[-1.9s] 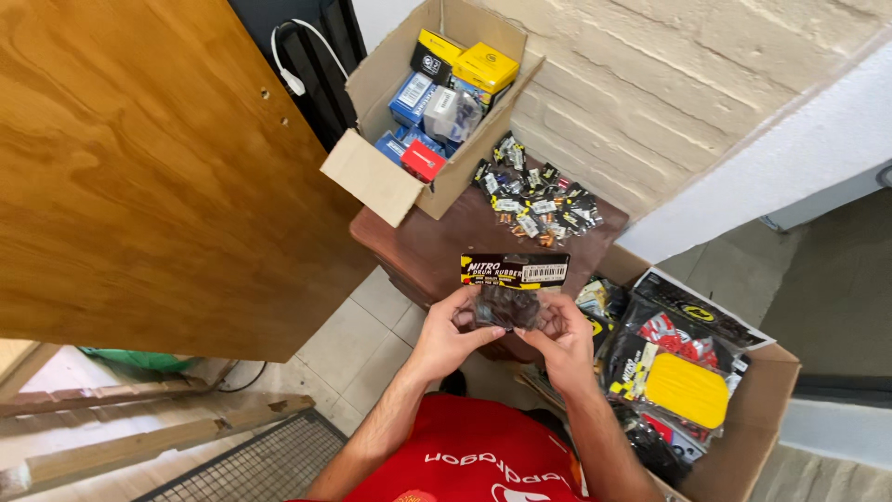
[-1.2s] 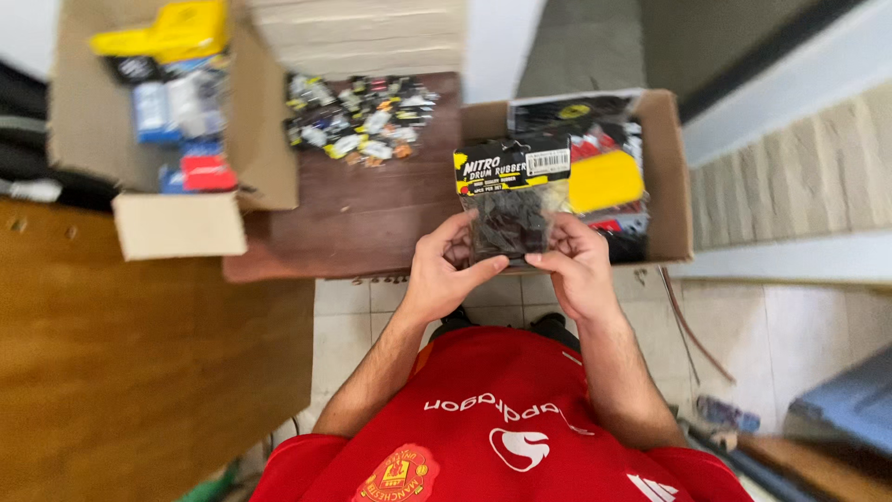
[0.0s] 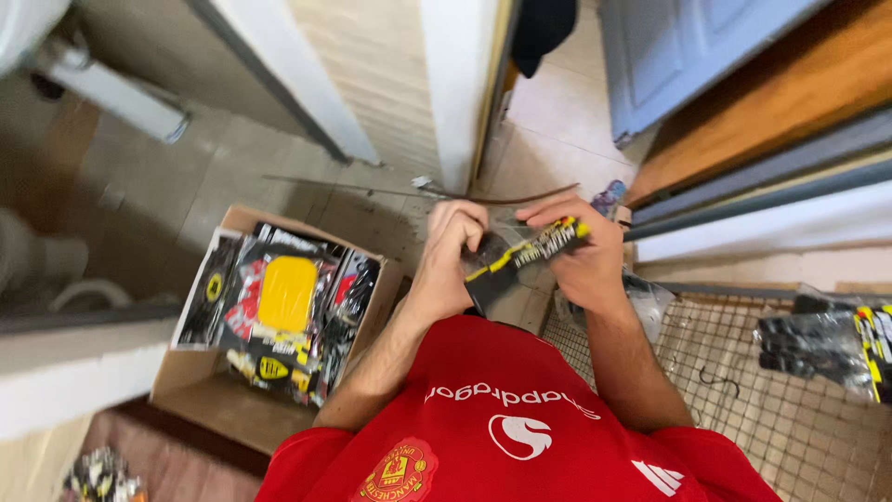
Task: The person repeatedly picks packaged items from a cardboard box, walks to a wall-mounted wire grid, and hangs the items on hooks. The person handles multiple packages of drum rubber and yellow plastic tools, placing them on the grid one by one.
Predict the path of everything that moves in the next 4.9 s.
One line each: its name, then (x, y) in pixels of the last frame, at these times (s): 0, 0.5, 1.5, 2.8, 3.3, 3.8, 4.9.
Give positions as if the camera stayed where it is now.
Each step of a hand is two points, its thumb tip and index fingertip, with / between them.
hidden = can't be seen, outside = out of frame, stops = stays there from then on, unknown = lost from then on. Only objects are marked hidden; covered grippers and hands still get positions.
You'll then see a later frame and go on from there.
Nitro drum rubber packet: (519, 255) (588, 242) (601, 422) (773, 371) (780, 356) (783, 351) (780, 376)
left hand: (511, 255)/(469, 253) (596, 264)/(626, 230) (624, 432)/(636, 427) (885, 346)/(834, 343) outside/(854, 338) (840, 302)/(807, 313) (790, 344)/(791, 330)
right hand: (518, 239)/(532, 227) (639, 221)/(649, 241) (661, 475)/(654, 473) (889, 426)/(856, 403) outside/(846, 383) (808, 387)/(799, 364) (772, 393)/(827, 437)

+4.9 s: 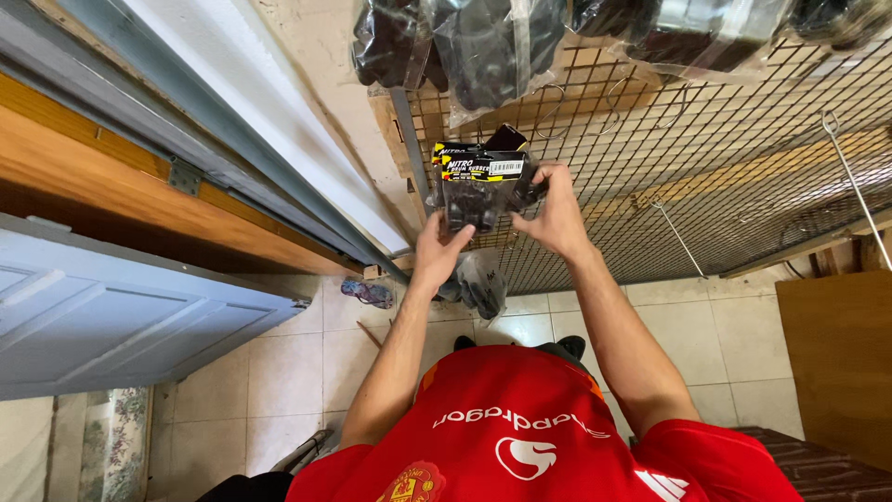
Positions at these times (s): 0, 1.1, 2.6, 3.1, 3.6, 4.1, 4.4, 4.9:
Nitro drum rubber packet: (484, 191) (452, 200) hidden hidden hidden hidden hidden hidden
left hand: (473, 228)/(452, 215) (489, 298)/(498, 322) (803, 490)/(783, 467) (845, 447)/(832, 424) (792, 486)/(784, 463) outside outside outside
right hand: (516, 218)/(536, 181) (563, 325)/(574, 321) outside outside outside outside outside outside

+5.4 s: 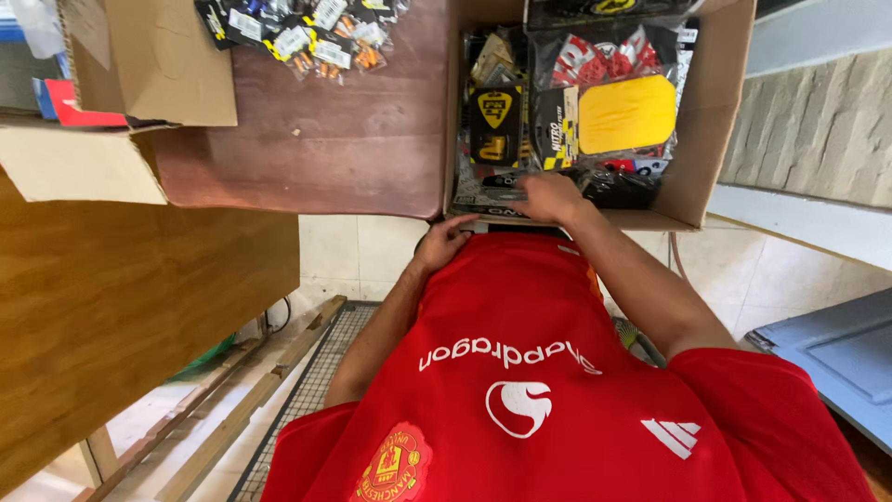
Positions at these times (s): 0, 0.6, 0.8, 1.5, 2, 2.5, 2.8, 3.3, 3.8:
PK4 yellow lock pack: hidden (526, 124) (526, 124) (526, 124) (525, 118) (505, 108) (506, 110) stops
yellow foam filter packet: (610, 117) (663, 126) (655, 132) (689, 117) (638, 141) stops
bagged red gloves: (608, 56) (647, 57) (635, 64) (672, 38) (626, 61) stops
right hand: (508, 203)/(518, 189) (569, 169)/(569, 141) (559, 175)/(560, 149) (597, 144)/(609, 117) (524, 142)/(535, 116) (485, 121)/(509, 90) (472, 189)/(475, 177) (490, 182)/(487, 172) (545, 65)/(530, 49)

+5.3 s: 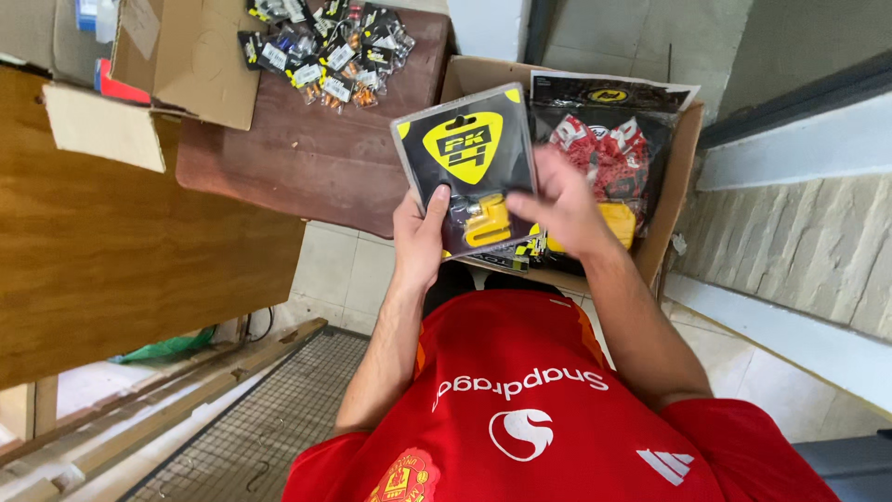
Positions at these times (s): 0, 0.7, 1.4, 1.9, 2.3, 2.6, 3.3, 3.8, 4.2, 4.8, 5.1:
PK4 yellow lock pack: (468, 173) (506, 137) (353, 158) (140, 253) (38, 373) outside outside (172, 473) (202, 413) (164, 452) (185, 444)
left hand: (443, 182)/(449, 191) (468, 211)/(418, 155) (327, 234)/(295, 197) (142, 329)/(104, 307) (54, 435)/(62, 436) outside outside (184, 476)/(195, 469) (199, 403)/(220, 416) (166, 441)/(187, 452) (189, 432)/(210, 440)
right hand: (505, 201)/(510, 162) (521, 197)/(520, 176) (365, 201)/(365, 193) (145, 294)/(151, 288) (29, 352)/(80, 368) outside/(7, 444) outside (121, 483)/(128, 468) (191, 412)/(191, 401) (164, 439)/(134, 454) (182, 435)/(155, 447)

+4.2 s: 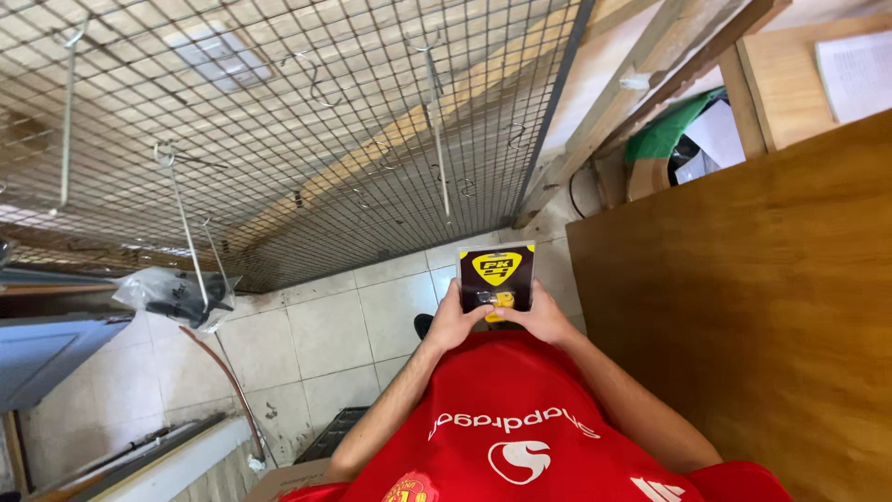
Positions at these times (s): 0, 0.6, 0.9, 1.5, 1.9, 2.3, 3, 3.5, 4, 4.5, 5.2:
PK4 yellow lock pack: (496, 282) (534, 182) (528, 176) (526, 178) (521, 173) (517, 176) (507, 179) (511, 177) (508, 178) (505, 187) (507, 173)
left hand: (496, 309)/(475, 291) (533, 202)/(509, 191) (527, 194)/(505, 188) (530, 199)/(512, 189) (522, 194)/(507, 184) (514, 195)/(501, 185) (500, 199)/(490, 184) (502, 198)/(495, 174) (499, 198)/(492, 178) (496, 204)/(487, 189) (487, 280)/(486, 274)
right hand: (491, 313)/(515, 287) (536, 201)/(564, 162) (531, 193)/(556, 157) (549, 153)/(548, 149) (525, 151)/(526, 148) (523, 155)/(524, 152) (525, 156)/(519, 151) (546, 145)/(509, 155) (557, 140)/(506, 156) (559, 142)/(523, 152) (551, 307)/(556, 308)

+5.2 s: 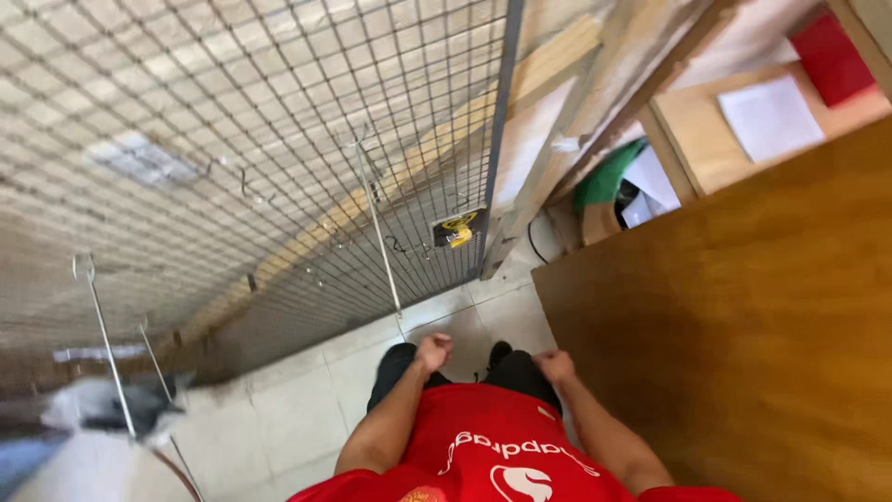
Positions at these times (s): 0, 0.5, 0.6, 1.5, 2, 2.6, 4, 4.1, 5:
left hand: (461, 337)/(459, 331) (412, 367)/(408, 366) (416, 371)/(409, 373) (446, 440)/(442, 441) outside (482, 485)/(480, 476) outside outside outside
right hand: (531, 356)/(536, 356) (475, 425)/(474, 430) (455, 447)/(452, 448) outside outside outside outside outside outside

